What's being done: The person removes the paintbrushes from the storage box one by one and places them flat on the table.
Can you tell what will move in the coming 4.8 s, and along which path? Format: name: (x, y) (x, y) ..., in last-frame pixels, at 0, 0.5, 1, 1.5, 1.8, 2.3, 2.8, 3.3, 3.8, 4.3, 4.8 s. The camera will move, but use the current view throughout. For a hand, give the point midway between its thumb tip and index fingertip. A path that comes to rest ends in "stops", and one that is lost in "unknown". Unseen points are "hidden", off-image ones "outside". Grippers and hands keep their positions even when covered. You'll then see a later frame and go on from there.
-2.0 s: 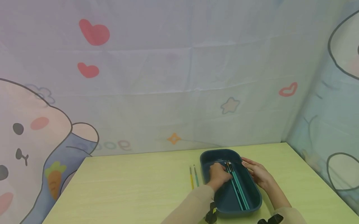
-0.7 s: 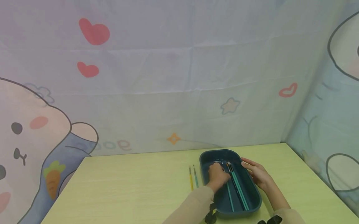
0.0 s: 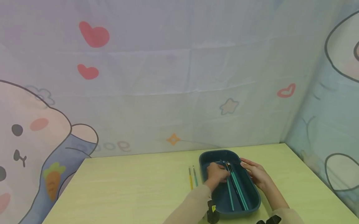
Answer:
teal paintbrush: (229, 186) (229, 184) (228, 181) (224, 180) (225, 181) (221, 182) (217, 184) (210, 185) (203, 186) (197, 189) (191, 192)
left hand: (222, 168) (223, 165) (222, 162) (218, 160) (218, 161) (215, 162) (211, 164) (205, 164) (198, 166) (192, 169) (187, 172)

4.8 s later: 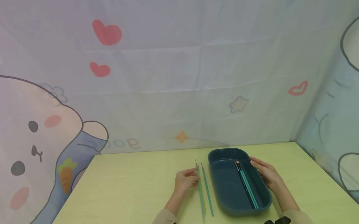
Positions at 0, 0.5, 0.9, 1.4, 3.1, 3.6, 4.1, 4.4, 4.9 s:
left hand: (196, 170) (195, 171) (194, 172) (194, 173) (193, 173) (191, 170) (199, 162) (204, 158) (214, 156)

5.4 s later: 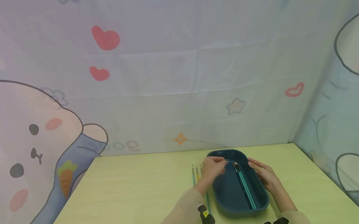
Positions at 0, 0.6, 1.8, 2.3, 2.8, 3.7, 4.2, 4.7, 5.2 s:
left hand: (222, 157) (231, 158) (235, 166) unknown

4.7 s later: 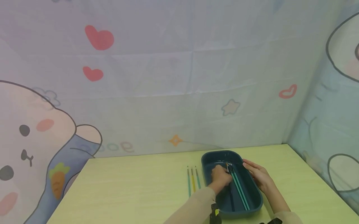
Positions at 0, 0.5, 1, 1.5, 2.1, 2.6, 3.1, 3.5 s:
dark blue paintbrush: (233, 187) (231, 186) (229, 184) (231, 183) (225, 180) (220, 180) (214, 181) (208, 183)

